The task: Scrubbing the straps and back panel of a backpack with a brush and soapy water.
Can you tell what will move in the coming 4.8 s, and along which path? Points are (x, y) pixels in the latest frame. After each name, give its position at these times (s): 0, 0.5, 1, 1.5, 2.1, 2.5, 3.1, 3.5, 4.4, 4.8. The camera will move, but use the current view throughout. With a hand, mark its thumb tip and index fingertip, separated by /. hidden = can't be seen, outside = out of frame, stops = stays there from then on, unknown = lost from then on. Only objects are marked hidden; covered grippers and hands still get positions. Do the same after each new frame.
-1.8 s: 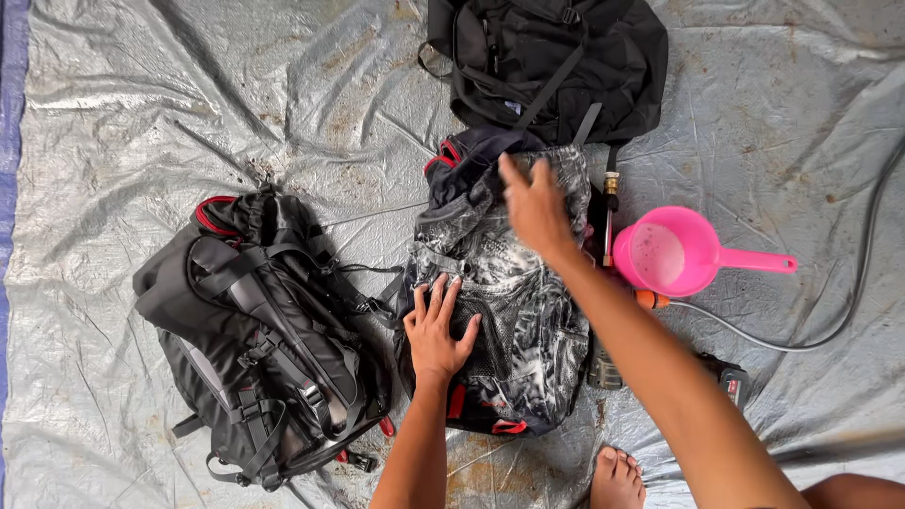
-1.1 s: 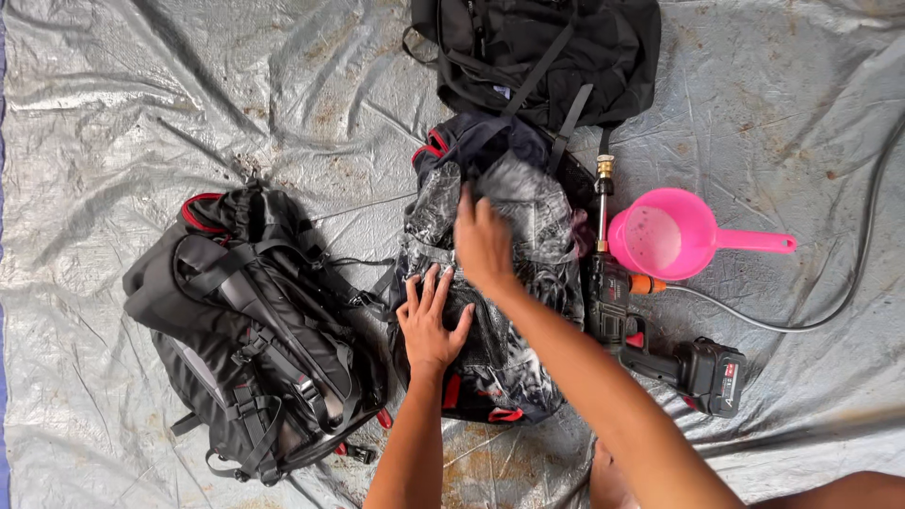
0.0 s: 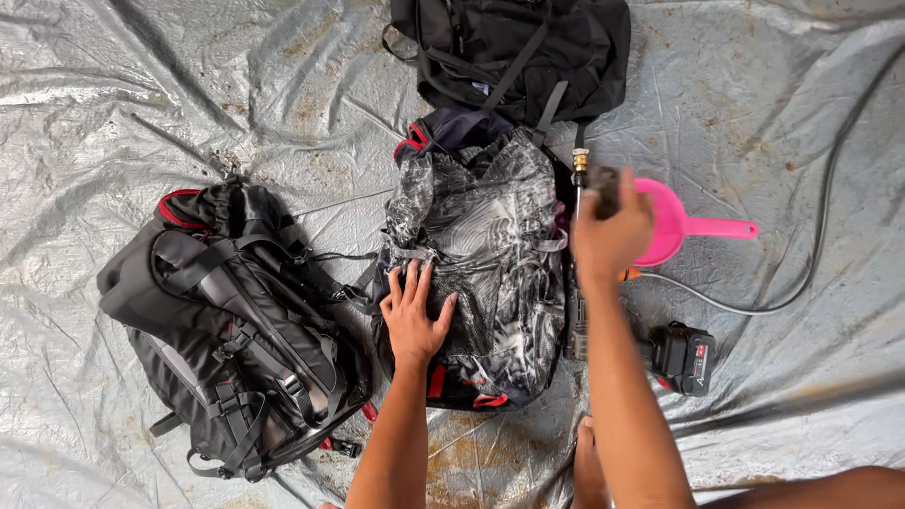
navy backpack with beige back padding: (471, 262) (471, 262) (478, 263) (489, 269) (459, 231) (454, 228) (444, 229) stops
small dark scrub brush: (605, 192) (628, 236) stops
left hand: (455, 297)/(430, 264) (456, 294)/(433, 263) (538, 323)/(494, 247) (481, 273)/(458, 219) (418, 264)/(394, 238) (470, 328)/(474, 295) (355, 262)/(360, 247) (399, 263)/(401, 243) (448, 287)/(441, 259) (446, 314)/(430, 276)
right hand: (592, 194)/(622, 172) (535, 227)/(555, 208) (521, 234)/(533, 202) (545, 161)/(556, 112) (490, 223)/(504, 193) (514, 236)/(532, 177) (506, 287)/(490, 248) (504, 212)/(475, 235) (479, 248)/(500, 212) (451, 270)/(457, 231)

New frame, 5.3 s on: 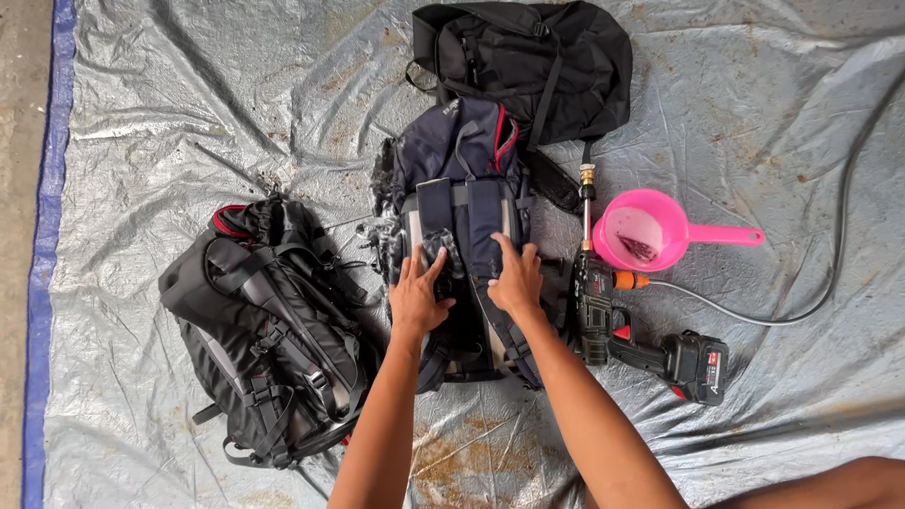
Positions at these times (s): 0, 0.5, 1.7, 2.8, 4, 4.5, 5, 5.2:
navy backpack with beige back padding: (464, 243) (485, 277) stops
small dark scrub brush: (636, 247) (636, 247) (628, 219) (458, 270) (461, 265) (471, 301) (512, 269) (514, 235)
left hand: (453, 304)/(444, 249) (462, 325)/(463, 269) (463, 311)/(454, 259) (463, 337)/(454, 300) (462, 335)/(454, 296) (461, 334)/(457, 294) (476, 333)/(501, 308) (475, 329)/(508, 305)
right hand: (490, 283)/(496, 236) (511, 302)/(532, 261) (621, 222)/(634, 219) (451, 289)/(440, 262) (458, 283)/(448, 248) (461, 320)/(459, 292) (495, 283)/(503, 255) (498, 243)/(506, 220)

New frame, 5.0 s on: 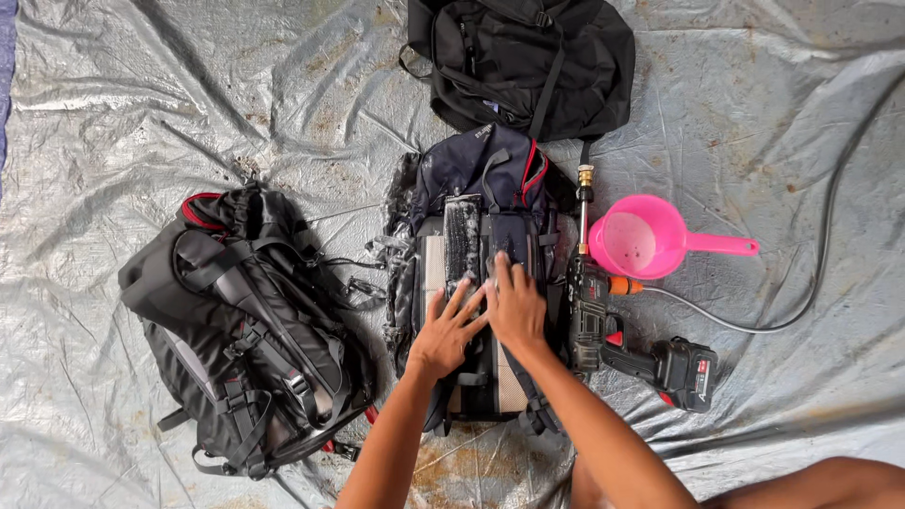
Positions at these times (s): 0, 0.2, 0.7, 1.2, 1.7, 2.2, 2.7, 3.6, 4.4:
small dark scrub brush: (508, 271) (511, 237) (507, 292) (529, 282) (525, 227) (507, 217) (500, 269) (491, 325) (500, 221)
left hand: (466, 336)/(492, 311) (465, 332)/(500, 308) (465, 333)/(494, 308) (464, 337)/(502, 302) (501, 344)/(500, 299) (499, 325)/(482, 264) (482, 328)/(485, 256) (466, 298)/(490, 247) (447, 345)/(443, 257)
right hand: (488, 285)/(497, 256) (492, 243)/(502, 220) (489, 302)/(497, 279) (511, 283)/(526, 263) (508, 230)/(526, 209) (488, 225)/(504, 201) (488, 283)/(492, 260) (481, 335)/(480, 318) (485, 230)/(493, 210)

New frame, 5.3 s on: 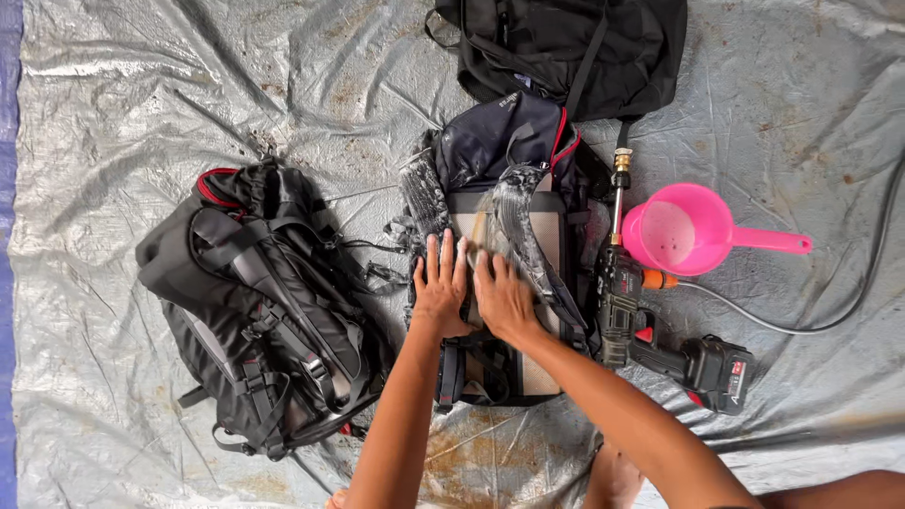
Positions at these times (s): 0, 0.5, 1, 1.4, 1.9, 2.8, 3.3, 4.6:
small dark scrub brush: (491, 267) (478, 278) (454, 248) (478, 187) (546, 188) (581, 202) (559, 182) (561, 210)
left hand: (469, 330)/(466, 241) (465, 323)/(436, 240) (480, 336)/(446, 262) (487, 334)/(450, 254) (488, 334)/(454, 247) stops
right hand: (476, 274)/(482, 254) (464, 288)/(466, 265) (440, 259)/(439, 236) (472, 205)/(474, 194) (534, 194)/(537, 174) (575, 216)/(562, 184) (549, 190)/(549, 157) (551, 221)/(551, 201)

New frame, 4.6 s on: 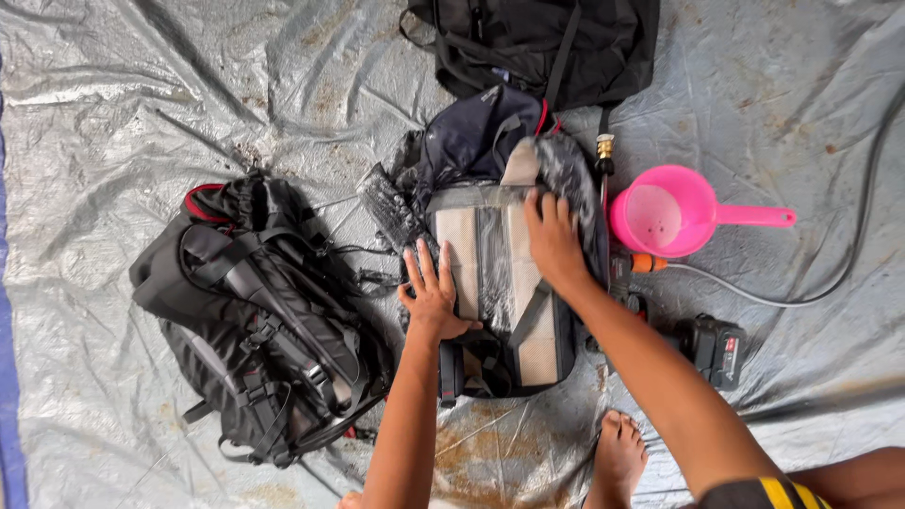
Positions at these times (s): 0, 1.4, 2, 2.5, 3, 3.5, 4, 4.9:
navy backpack with beige back padding: (498, 245) (498, 245) (505, 269) (505, 269) (497, 208) (476, 231) (473, 225) (473, 235)
small dark scrub brush: (544, 205) (502, 194) (525, 209) (524, 189) (569, 193) (533, 194) (515, 268) (508, 211)
left hand: (481, 328)/(443, 243) (479, 331)/(445, 244) (480, 339)/(490, 270) (551, 400)/(490, 317) (408, 278)/(426, 242) (542, 267)/(462, 268) (443, 285)/(436, 217) (455, 288)/(440, 269)
right hand: (535, 216)/(533, 196) (500, 217)/(486, 182) (495, 254)/(514, 202) (518, 219)/(520, 185) (544, 218)/(564, 194) (536, 217)/(519, 171) (502, 283)/(524, 247) (474, 230)/(505, 204)

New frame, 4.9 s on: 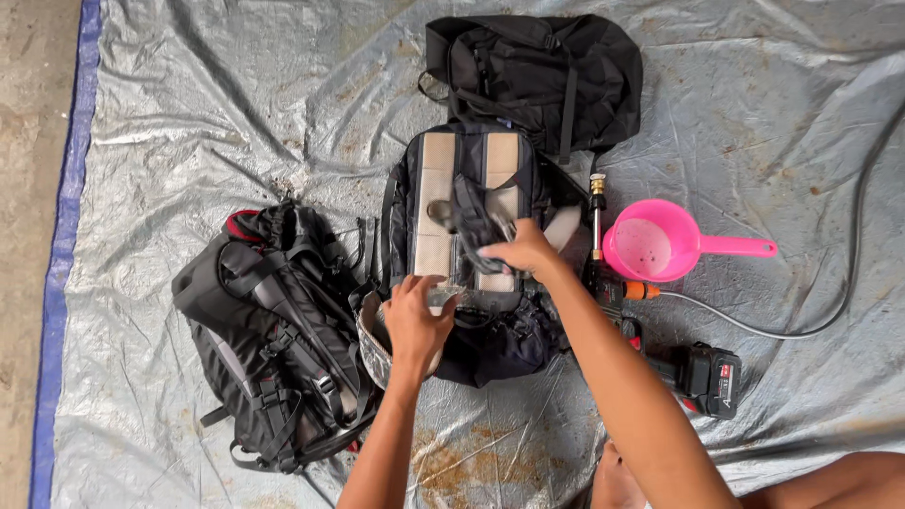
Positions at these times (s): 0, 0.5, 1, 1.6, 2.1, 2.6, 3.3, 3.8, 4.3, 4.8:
small dark scrub brush: (509, 235) (445, 277) (434, 367) (498, 226) (526, 231) (491, 261) (496, 246) (606, 206) (638, 230) (516, 247)
left hand: (457, 299)/(444, 282) (425, 282)/(431, 288) (387, 283)/(416, 280) (451, 250)/(460, 246) (473, 306)/(453, 263) (461, 305)/(452, 260) (459, 311)/(449, 249) (459, 309)/(450, 243) (459, 303)/(451, 237) (457, 300)/(449, 258)
right hand: (477, 250)/(508, 230) (418, 300)/(432, 262) (432, 396)/(416, 363) (472, 238)/(492, 223) (473, 243)/(496, 249) (486, 280)/(496, 251) (482, 247)/(501, 226) (586, 209)/(623, 204) (626, 253)/(649, 223) (509, 237)/(519, 230)

